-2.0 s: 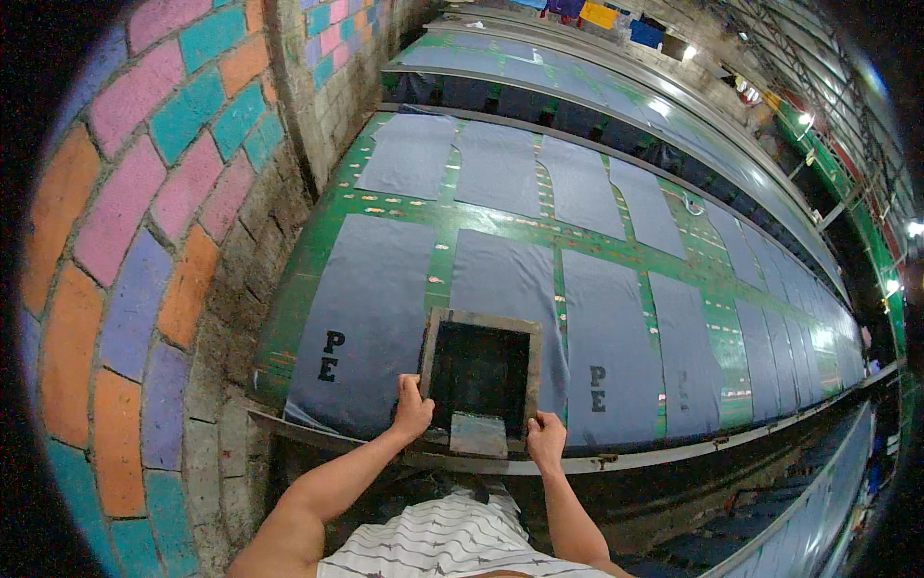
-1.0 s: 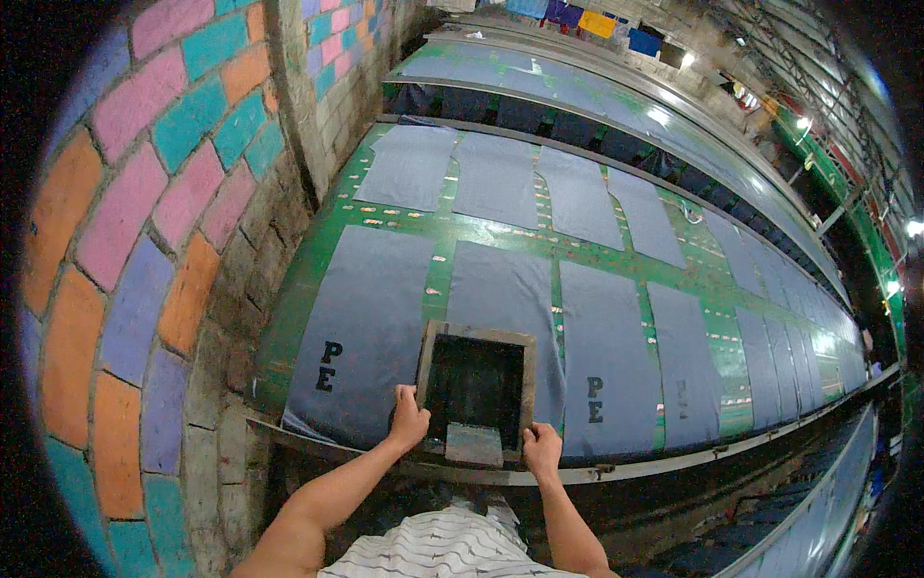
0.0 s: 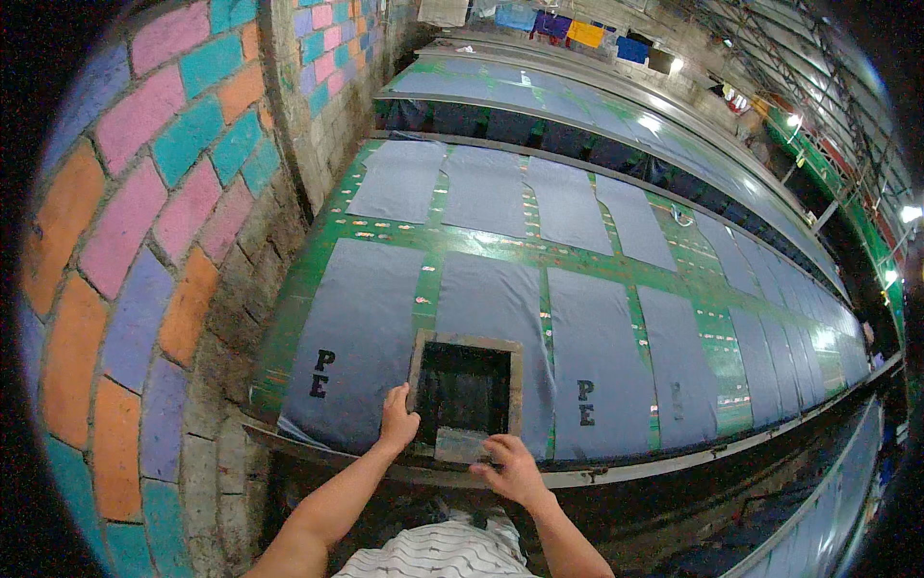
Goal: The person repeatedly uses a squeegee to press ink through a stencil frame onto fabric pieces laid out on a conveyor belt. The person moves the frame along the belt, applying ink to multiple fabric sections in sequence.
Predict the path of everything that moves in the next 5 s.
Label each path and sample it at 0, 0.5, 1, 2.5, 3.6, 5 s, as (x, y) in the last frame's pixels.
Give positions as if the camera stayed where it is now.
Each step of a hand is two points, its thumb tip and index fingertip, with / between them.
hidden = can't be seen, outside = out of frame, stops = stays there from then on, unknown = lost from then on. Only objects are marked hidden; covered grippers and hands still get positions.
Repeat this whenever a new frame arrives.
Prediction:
wooden screen-printing stencil frame: (463, 397) (464, 396) (465, 397) (467, 398) (464, 398) (620, 437)
ink-stained squeegee: (462, 447) (463, 437) (462, 443) (471, 362) (467, 447) (597, 497)
left hand: (410, 414)/(404, 385) (412, 411)/(406, 382) (412, 412)/(406, 383) (413, 415)/(407, 385) (412, 412)/(406, 382) (556, 450)/(561, 413)
right hand: (481, 465)/(488, 440) (478, 457)/(473, 436) (484, 458)/(476, 437) (486, 376)/(481, 362) (522, 427)/(529, 425) (648, 493)/(653, 486)

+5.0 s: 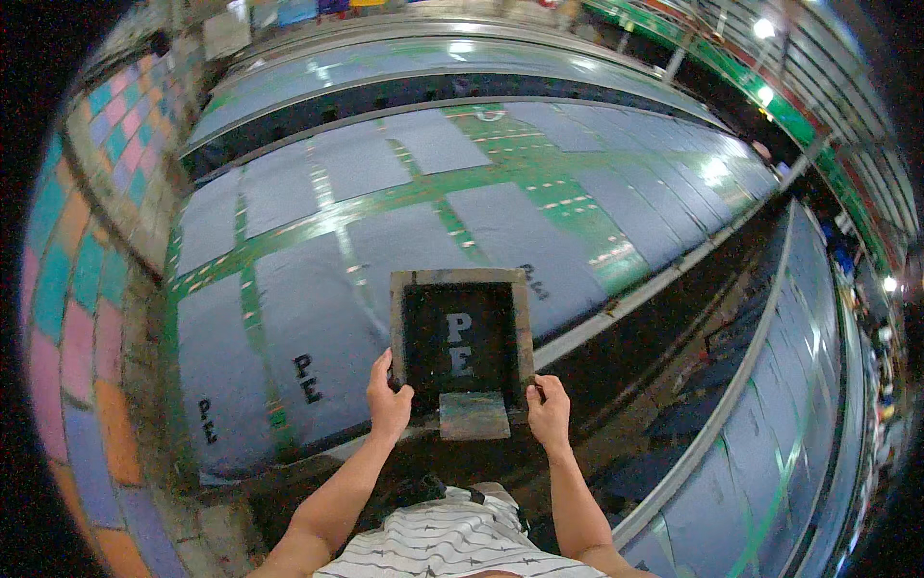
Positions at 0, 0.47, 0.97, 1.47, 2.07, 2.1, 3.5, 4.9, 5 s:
wooden screen-printing stencil frame: (461, 347) (596, 338) (654, 308) (649, 251) (636, 226) (635, 226) (634, 243) stops
ink-stained squeegee: (474, 416) (590, 399) (644, 357) (654, 292) (656, 254) (655, 254) (652, 271) (655, 242) (657, 232)
left hand: (403, 388)/(388, 351) (538, 362)/(533, 327) (611, 317)/(611, 287) (617, 263)/(610, 240) (625, 252)/(611, 234) (626, 252)/(612, 235) (625, 267)/(610, 252) stops
right hand: (531, 389)/(533, 379) (641, 384)/(644, 378) (683, 355)/(684, 351) (683, 284)/(683, 280) (664, 238)/(661, 233) (663, 237)/(661, 233) (663, 254)/(659, 250) (664, 247)/(660, 242) (661, 236)/(662, 236)

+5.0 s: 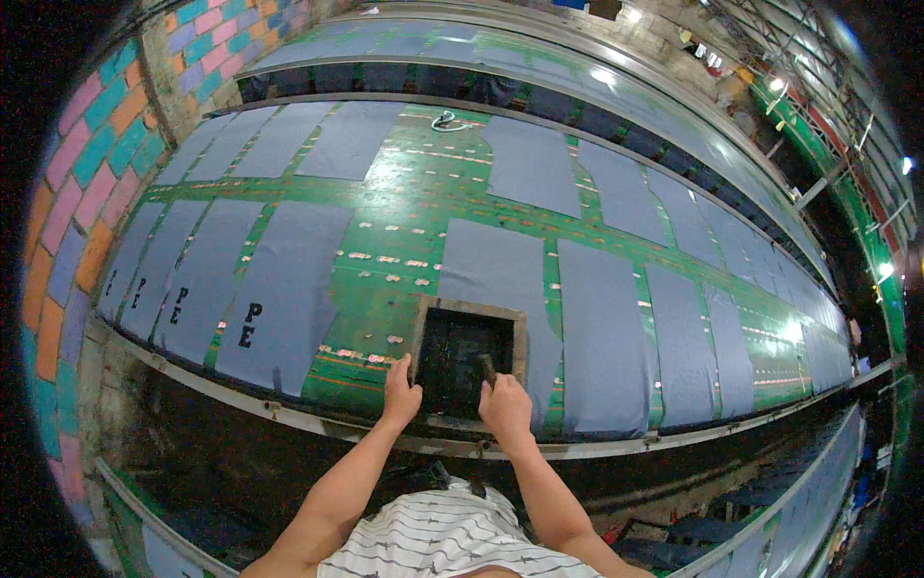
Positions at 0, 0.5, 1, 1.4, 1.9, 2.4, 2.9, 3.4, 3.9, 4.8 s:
wooden screen-printing stencil frame: (468, 364) (469, 365) (467, 366) (467, 365) (468, 363) (469, 365) (467, 366) (466, 366) (491, 359) (593, 376)
ink-stained squeegee: (489, 374) (510, 338) (470, 342) (466, 388) (476, 351) (473, 353) (463, 415) (467, 419) (490, 416) (595, 425)
left hand: (414, 388)/(405, 355) (415, 386)/(408, 355) (415, 387)/(408, 357) (414, 386)/(406, 355) (417, 389)/(408, 356) (416, 388)/(406, 358) (414, 386)/(407, 354) (415, 385)/(407, 354) (432, 379)/(428, 345) (549, 401)/(543, 371)
right hand: (487, 384)/(495, 385) (505, 348)/(508, 351) (474, 355)/(476, 346) (477, 411)/(469, 388) (486, 366)/(482, 353) (482, 370)/(477, 353) (471, 440)/(466, 416) (518, 391)/(524, 392) (541, 389)/(549, 384) (631, 401)/(633, 397)

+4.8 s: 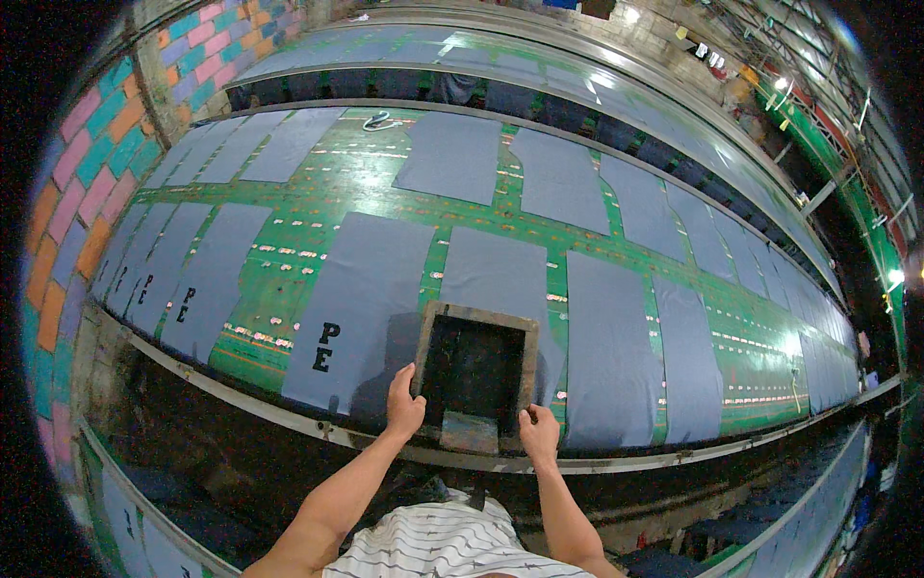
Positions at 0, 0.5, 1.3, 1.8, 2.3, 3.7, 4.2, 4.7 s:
ink-stained squeegee: (471, 432) (465, 433) (462, 430) (461, 430) (461, 414) (474, 338) (459, 425) (462, 428)
right hand: (522, 411)/(531, 407) (515, 412)/(525, 406) (513, 412)/(523, 405) (482, 429)/(494, 408) (477, 427)/(471, 411) (488, 352)/(481, 337) (471, 448)/(463, 426) (520, 407)/(528, 399)

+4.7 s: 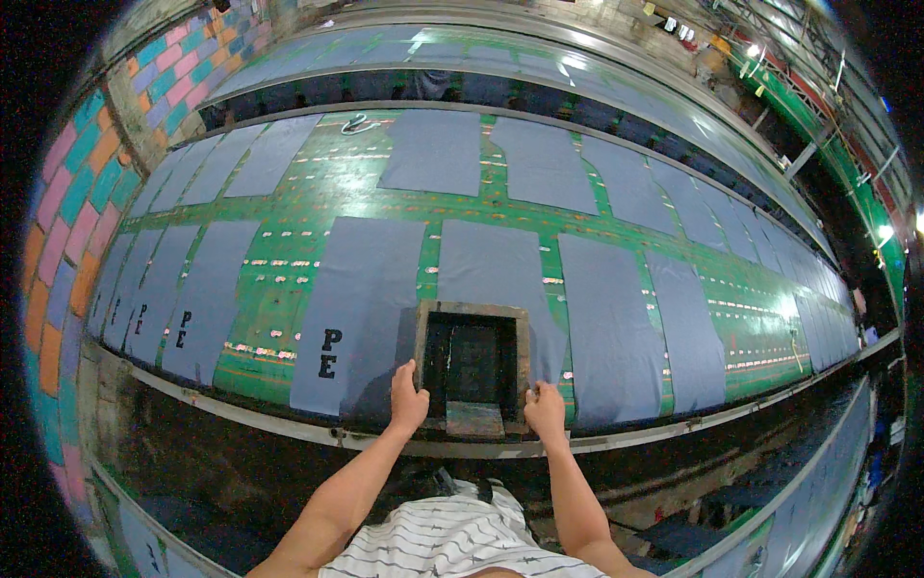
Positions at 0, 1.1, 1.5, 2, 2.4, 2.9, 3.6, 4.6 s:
wooden screen-printing stencil frame: (471, 368) (600, 357) (597, 369) stops
ink-stained squeegee: (474, 419) (606, 410) (602, 419) (601, 419) (602, 419) (601, 417) (600, 406) (598, 342)
left hand: (420, 391)/(410, 360) (555, 387)/(550, 356) (552, 398)/(545, 368) stops
right hand: (528, 392)/(535, 383) (637, 384)/(641, 378) (635, 394)/(638, 387) (632, 395)/(635, 387) (632, 395)/(635, 387) (633, 394)/(639, 383) (623, 413)/(618, 400) (615, 352)/(610, 339)

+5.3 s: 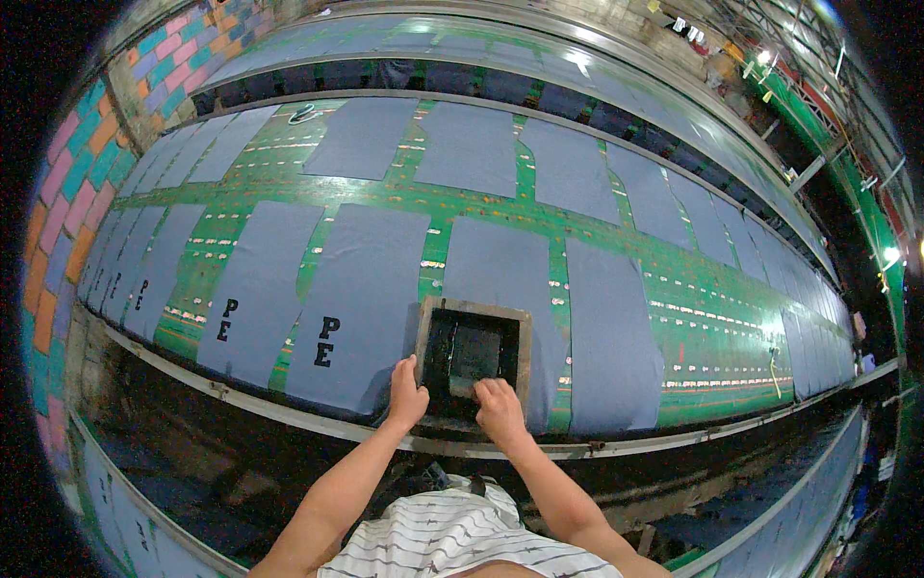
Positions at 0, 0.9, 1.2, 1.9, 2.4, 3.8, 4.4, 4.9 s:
wooden screen-printing stencil frame: (472, 366) (470, 366) (474, 366) (588, 366) (596, 377) (599, 382) (592, 377) (592, 377)
ink-stained squeegee: (472, 387) (471, 418) (473, 421) (589, 417) (598, 425) (601, 428) (602, 409) (602, 422)
left hand: (418, 387)/(410, 356) (417, 387)/(411, 356) (418, 390)/(412, 357) (538, 392)/(533, 360) (550, 401)/(543, 371) stops
right hand: (485, 405)/(478, 387) (517, 394)/(524, 396) (525, 396)/(532, 397) (628, 394)/(630, 390) (634, 402)/(636, 399) (632, 410)/(636, 400) (620, 416)/(615, 405) (621, 429)/(617, 419)

